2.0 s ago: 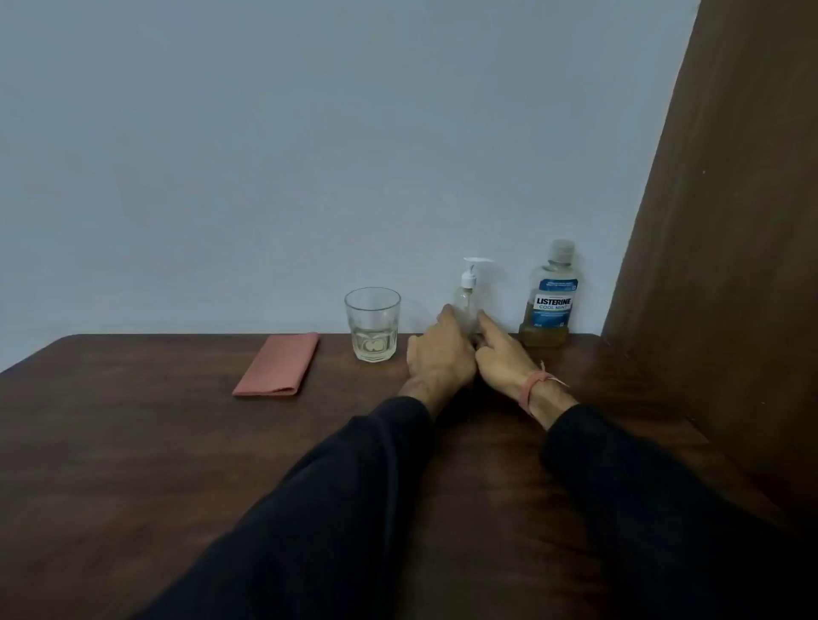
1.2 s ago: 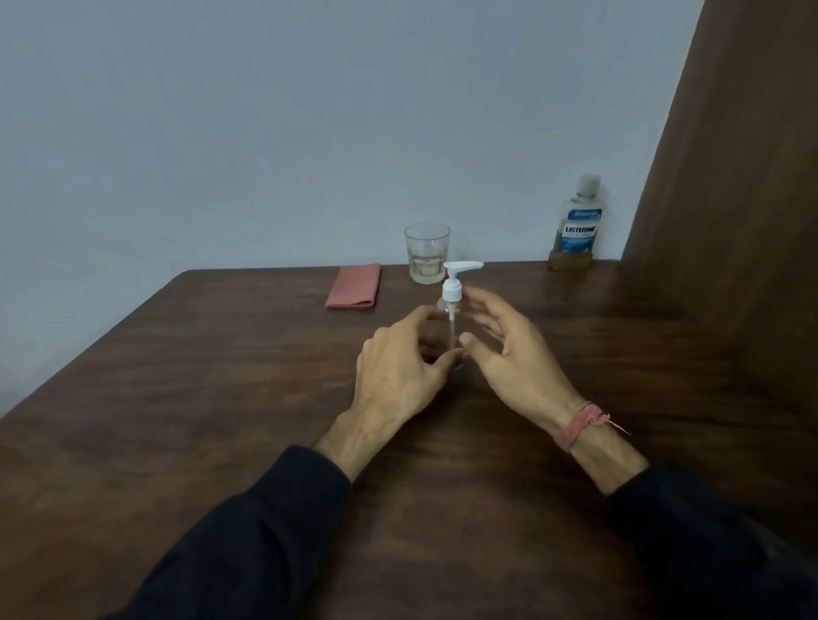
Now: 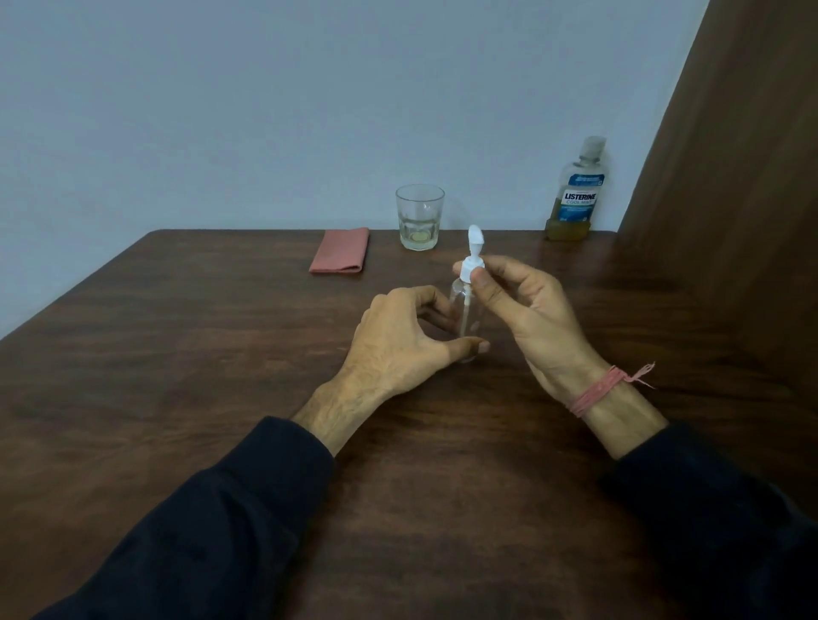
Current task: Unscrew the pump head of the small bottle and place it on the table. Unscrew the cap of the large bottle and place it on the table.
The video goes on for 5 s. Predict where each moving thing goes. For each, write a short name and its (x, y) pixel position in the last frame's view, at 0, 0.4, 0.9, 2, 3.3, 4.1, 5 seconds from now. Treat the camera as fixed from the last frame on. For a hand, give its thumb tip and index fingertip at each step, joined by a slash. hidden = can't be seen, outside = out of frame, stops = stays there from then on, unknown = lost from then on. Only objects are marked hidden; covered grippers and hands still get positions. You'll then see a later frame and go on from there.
white pump head with tube: (473, 266) (472, 274) (472, 265) (470, 264) (565, 217) (523, 328) (517, 315)
left hand: (487, 342)/(456, 325) (489, 347)/(457, 329) (488, 341)/(457, 322) (486, 340)/(455, 322) (483, 337)/(453, 322) (478, 341)/(454, 324) (503, 346)/(432, 255)
right hand: (473, 275)/(463, 260) (472, 283)/(472, 267) (467, 284)/(469, 266) (460, 281)/(471, 250) (552, 224)/(550, 225) (494, 327)/(525, 317) (502, 300)/(535, 303)

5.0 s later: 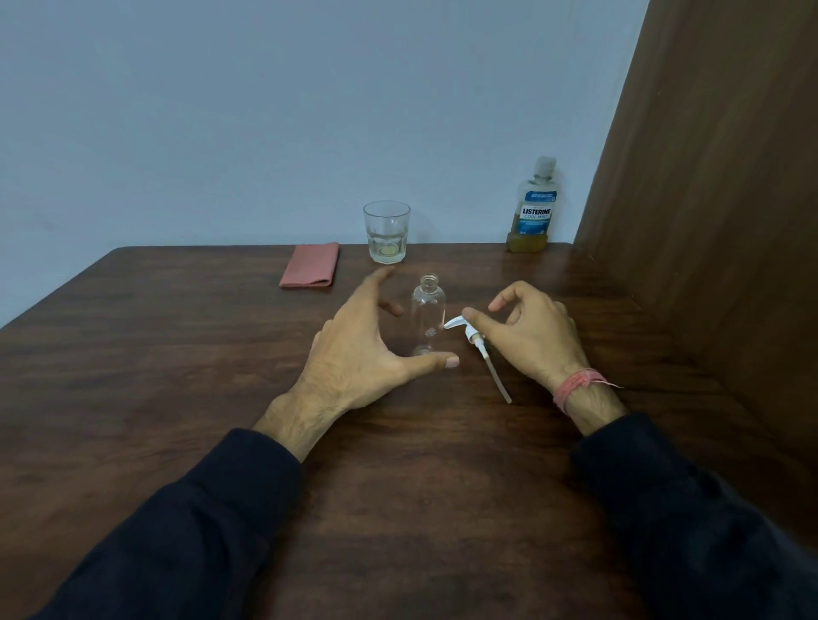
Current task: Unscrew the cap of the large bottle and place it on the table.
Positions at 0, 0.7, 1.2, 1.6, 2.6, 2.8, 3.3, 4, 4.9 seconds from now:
large Listerine bottle: (534, 213) (534, 213) (535, 211) (553, 239) (571, 304) (570, 303) (573, 306) stops
translucent plastic cap: (544, 166) (544, 166) (549, 165) (569, 185) (609, 230) (606, 226) (611, 233) (612, 234) (620, 238)
left hand: (460, 351)/(395, 268) (555, 283)/(532, 242) (545, 230)/(520, 212) (561, 256)/(543, 241) (579, 334)/(551, 298) (578, 333)/(548, 296) (578, 332)/(550, 291) (580, 328)/(549, 289) (581, 331)/(557, 303)
right hand: (463, 309)/(493, 311) (576, 253)/(583, 240) (557, 239)/(550, 207) (562, 261)/(558, 248) (585, 243)/(610, 225) (586, 244)/(601, 225) (607, 245)/(605, 222) (608, 240)/(610, 212) (608, 230)/(602, 214)

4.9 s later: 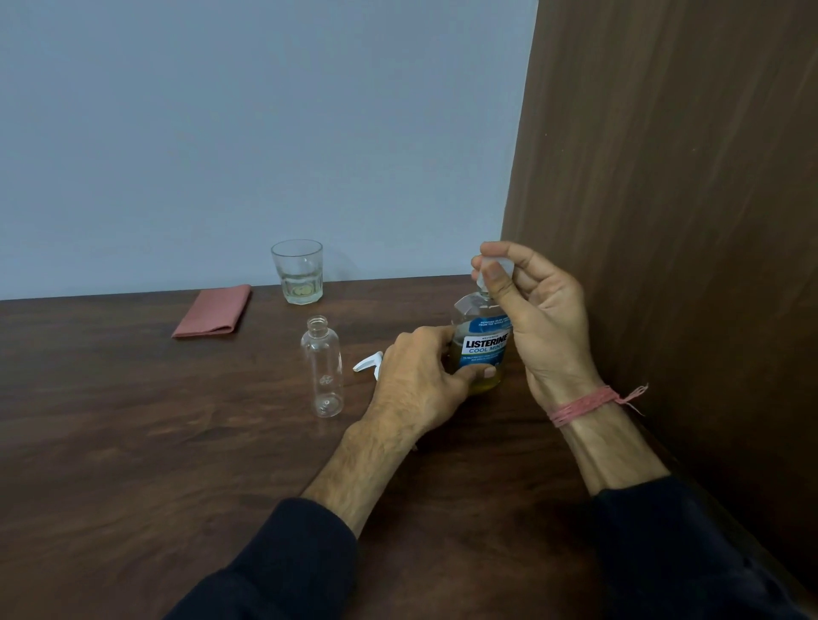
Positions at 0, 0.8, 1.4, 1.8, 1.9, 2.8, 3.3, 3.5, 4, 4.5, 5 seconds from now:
translucent plastic cap: (493, 271) (494, 275) (497, 266) (489, 267) (489, 267) (493, 267) (492, 263) (493, 257) (531, 251) (528, 366) hidden
left hand: (490, 364)/(468, 336) (497, 373)/(472, 334) (495, 373)/(473, 336) (494, 370)/(462, 332) (495, 370)/(458, 327) (490, 367)/(458, 338) (490, 367)/(458, 336) (489, 368)/(457, 337) (486, 364)/(452, 333) (482, 359)/(445, 315) (484, 358)/(434, 290)
right hand: (491, 262)/(487, 246) (484, 231)/(474, 229) (488, 163)/(469, 227) (461, 264)/(502, 245) (463, 276)/(513, 251) (496, 270)/(491, 242) (477, 276)/(494, 248) (488, 267)/(495, 237) (530, 264)/(540, 232) (523, 371)/(525, 341) (495, 299)/(500, 270)

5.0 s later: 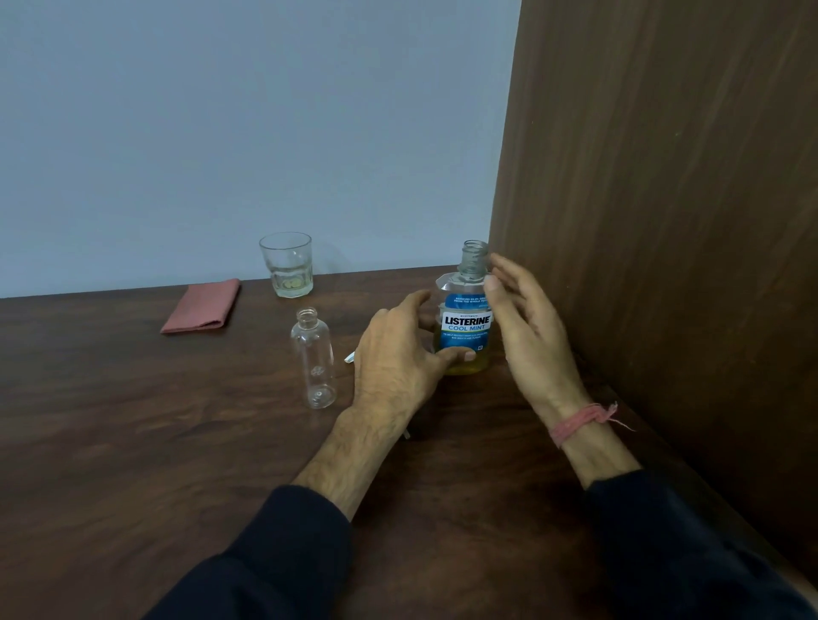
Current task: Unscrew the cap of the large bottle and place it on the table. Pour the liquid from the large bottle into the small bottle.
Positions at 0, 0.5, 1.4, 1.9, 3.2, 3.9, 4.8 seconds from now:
large Listerine bottle: (467, 318) (466, 318) (380, 313) (380, 310) (407, 297) stops
left hand: (474, 346)/(424, 280) (401, 360)/(389, 329) (320, 337)/(301, 308) (326, 340)/(305, 311) (340, 352)/(310, 310) stops
right hand: (484, 287)/(489, 258) (452, 311)/(481, 265) (371, 321)/(362, 258) (382, 325)/(360, 267) (394, 321)/(353, 269) (401, 320)/(347, 266) (400, 319)/(348, 266)

